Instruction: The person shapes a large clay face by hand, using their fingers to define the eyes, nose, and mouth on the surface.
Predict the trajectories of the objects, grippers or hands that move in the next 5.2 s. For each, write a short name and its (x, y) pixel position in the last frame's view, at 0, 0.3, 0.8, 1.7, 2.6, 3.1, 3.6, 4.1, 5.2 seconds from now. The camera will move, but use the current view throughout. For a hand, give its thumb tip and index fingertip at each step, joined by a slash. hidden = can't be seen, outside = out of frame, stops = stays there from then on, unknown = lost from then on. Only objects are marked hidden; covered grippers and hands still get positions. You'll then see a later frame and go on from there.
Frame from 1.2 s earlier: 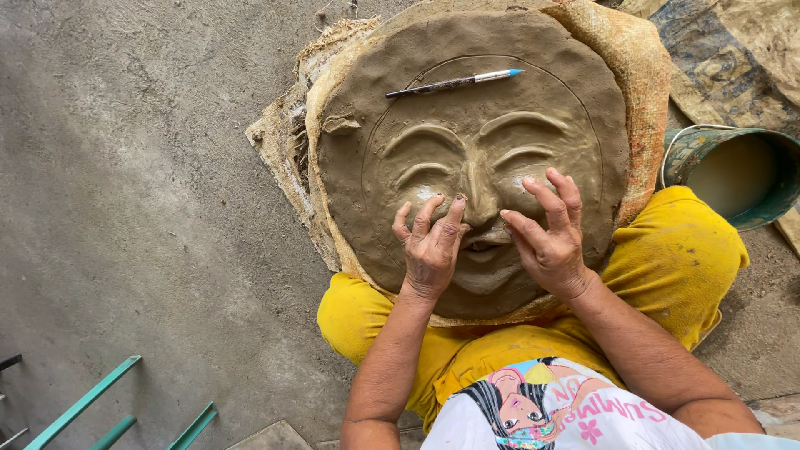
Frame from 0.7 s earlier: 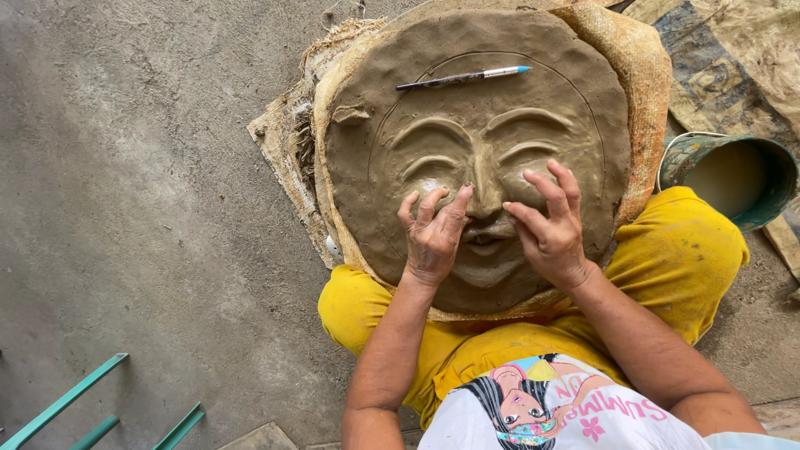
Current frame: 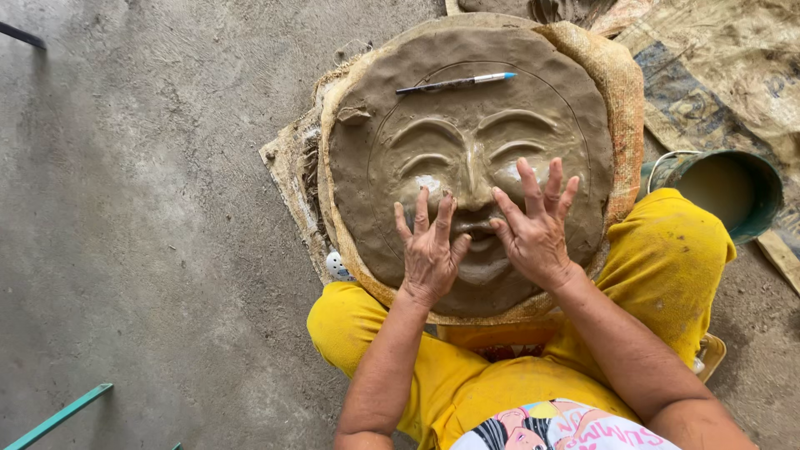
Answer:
left hand: (464, 232)/(446, 192) (457, 208)/(439, 176) (457, 215)/(454, 181) (462, 211)/(477, 188) (462, 207)/(476, 186) (467, 207)/(479, 185) (463, 205)/(474, 182) (439, 198)/(431, 173) (405, 205)/(395, 170)
right hand: (490, 217)/(492, 194) (491, 204)/(496, 196) (495, 217)/(492, 199) (486, 214)/(485, 201) (487, 208)/(489, 202) (483, 207)/(488, 197) (480, 216)/(491, 193) (475, 189)/(493, 135) (524, 211)/(496, 210)

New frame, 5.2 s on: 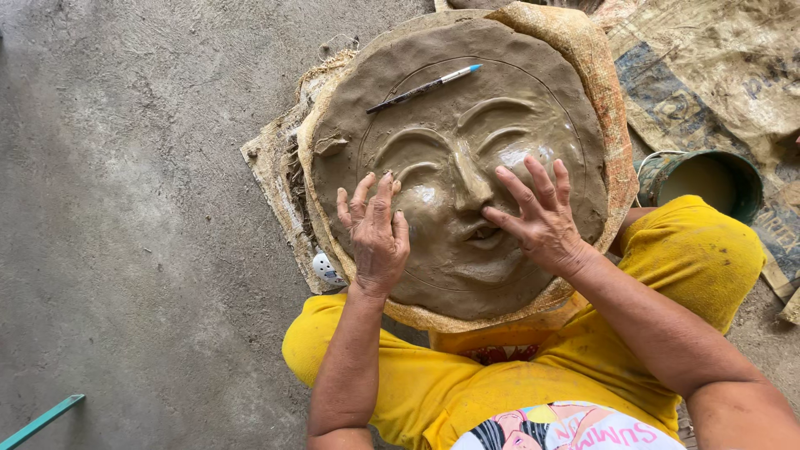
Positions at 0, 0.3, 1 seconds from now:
right hand: (519, 213)/(490, 213) (513, 214)/(491, 205) (514, 201)/(506, 204)

